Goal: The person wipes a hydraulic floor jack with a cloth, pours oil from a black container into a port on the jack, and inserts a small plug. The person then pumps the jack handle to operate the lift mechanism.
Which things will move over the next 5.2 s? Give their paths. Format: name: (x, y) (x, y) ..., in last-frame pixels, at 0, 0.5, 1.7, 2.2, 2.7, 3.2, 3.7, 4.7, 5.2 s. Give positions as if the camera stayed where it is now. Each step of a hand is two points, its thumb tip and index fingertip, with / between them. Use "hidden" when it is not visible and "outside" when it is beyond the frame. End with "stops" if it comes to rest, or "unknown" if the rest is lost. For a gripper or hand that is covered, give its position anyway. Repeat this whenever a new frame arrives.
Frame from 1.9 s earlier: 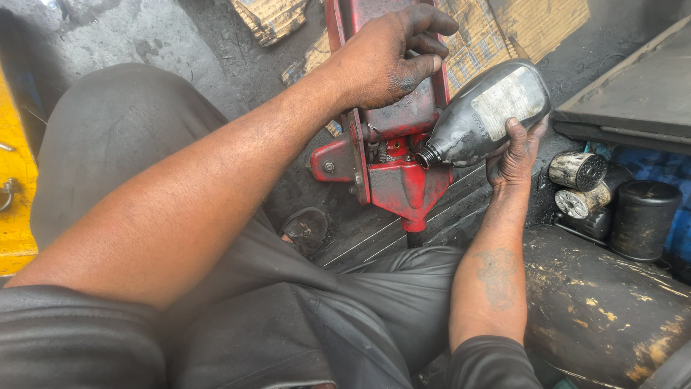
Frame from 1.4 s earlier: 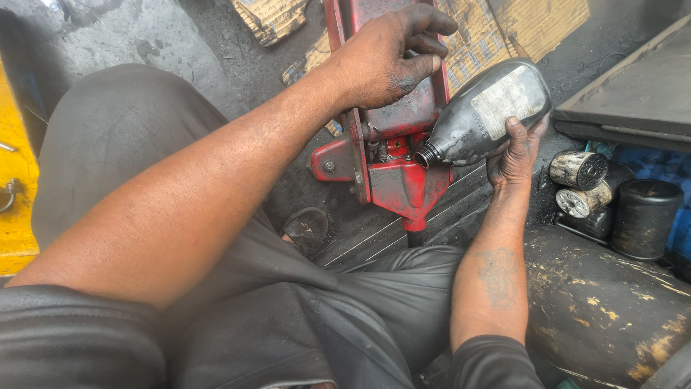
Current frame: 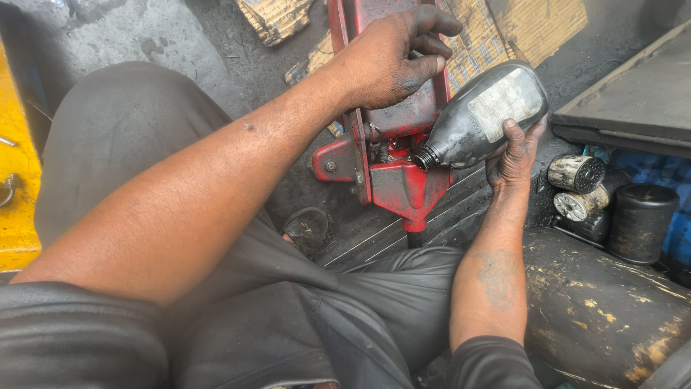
black oil bottle: (485, 116) (486, 117) (465, 93) (419, 4) outside outside outside (354, 75) (350, 73)
yellow bottle cap: hidden hidden hidden hidden (197, 140) (197, 140) (199, 129) (395, 42) (377, 50)
left hand: (439, 62)/(455, 26) (436, 63)/(454, 26) (445, 138)/(484, 50) (415, 59)/outside outside outside outside (355, 115)/(364, 16) (356, 117)/(366, 16)
right hand: (506, 127)/(543, 104) (507, 126)/(539, 103) (490, 104)/(427, 95) (519, 126)/(521, 126) (503, 101)/(507, 90) (297, 145)/(286, 124) (212, 152)/(207, 138) (388, 95)/(423, 37) (339, 104)/(406, 22)

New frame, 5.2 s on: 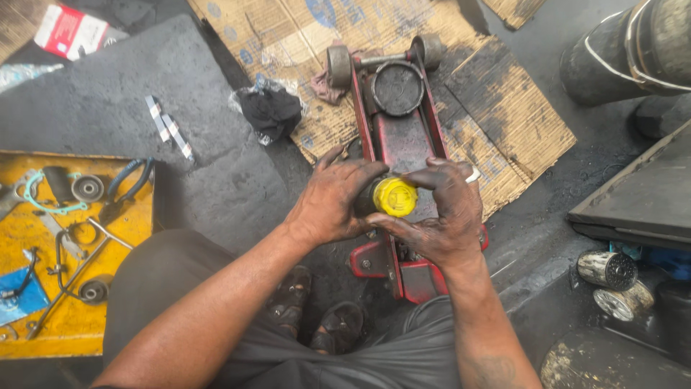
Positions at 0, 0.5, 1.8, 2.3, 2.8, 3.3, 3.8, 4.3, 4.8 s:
black oil bottle: (373, 197) (372, 189) (304, 210) (293, 167) (222, 162) (232, 173) stops
yellow bottle cap: (396, 198) (388, 195) (348, 206) (271, 165) (192, 158) (212, 173) stops
small plug: hidden hidden hidden hidden hidden hidden hidden (467, 265) (515, 324)
left hand: (380, 227)/(383, 165) (375, 219)/(377, 158) (335, 224)/(344, 186) (300, 198)/(285, 144) (220, 190)/(205, 140) (192, 209)/(164, 136) (230, 242)/(239, 185) (466, 269)/(480, 254) (522, 329)/(524, 318)
right hand: (371, 224)/(411, 177) (385, 221)/(394, 186) (319, 224)/(335, 188) (394, 218)/(416, 168) (366, 239)/(365, 215) (231, 274)/(227, 269) (265, 263)/(257, 249) (466, 269)/(473, 242) (517, 333)/(534, 311)

